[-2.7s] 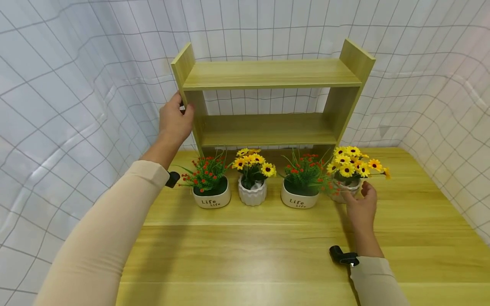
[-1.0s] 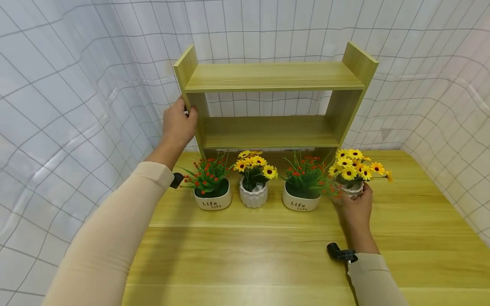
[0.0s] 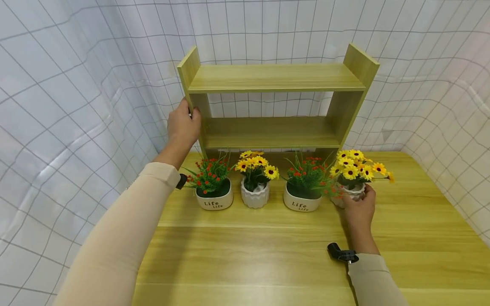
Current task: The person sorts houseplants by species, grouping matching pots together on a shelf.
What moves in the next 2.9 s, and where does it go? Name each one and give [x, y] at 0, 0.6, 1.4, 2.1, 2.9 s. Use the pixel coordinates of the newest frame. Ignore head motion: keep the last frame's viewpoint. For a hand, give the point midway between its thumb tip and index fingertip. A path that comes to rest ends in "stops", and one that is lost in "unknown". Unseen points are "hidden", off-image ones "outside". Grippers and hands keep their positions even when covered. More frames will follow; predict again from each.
yellow sunflowers in white ribbed pot with twine: [351, 180] [353, 179] [372, 162] [382, 132] [377, 81]
right hand: [347, 188] [346, 184] [366, 168] [375, 138] [372, 87]

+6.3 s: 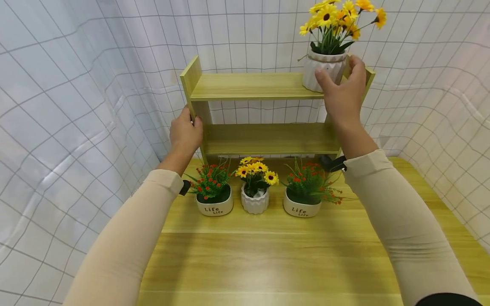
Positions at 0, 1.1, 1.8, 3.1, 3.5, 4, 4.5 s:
right hand: [326, 63] [304, 118] [279, 151] [267, 187] [264, 191] [258, 196] [254, 196]

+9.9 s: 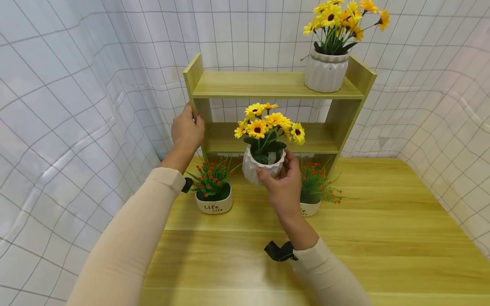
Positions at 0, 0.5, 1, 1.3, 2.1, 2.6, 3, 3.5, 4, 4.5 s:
yellow sunflowers in white faceted pot: [265, 150] [272, 124] [271, 88] [266, 72] [248, 53] [245, 52] [243, 49] stops
right hand: [262, 157] [269, 133] [267, 103] [262, 88] [243, 66] [240, 63] [236, 61] [234, 59] [236, 60] [254, 77]

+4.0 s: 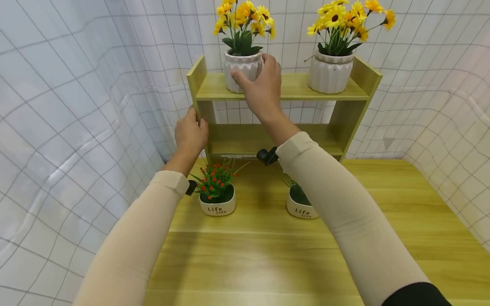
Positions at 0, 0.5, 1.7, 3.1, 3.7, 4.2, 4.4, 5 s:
red-flowered grass plant in oval white Life pot: [301, 198] [301, 198] [301, 198] [301, 198] [301, 198] [310, 188] [310, 186] [307, 183]
right hand: [239, 62] [257, 79] [294, 155] [305, 208] [309, 206] [307, 198] [307, 194] [301, 190]

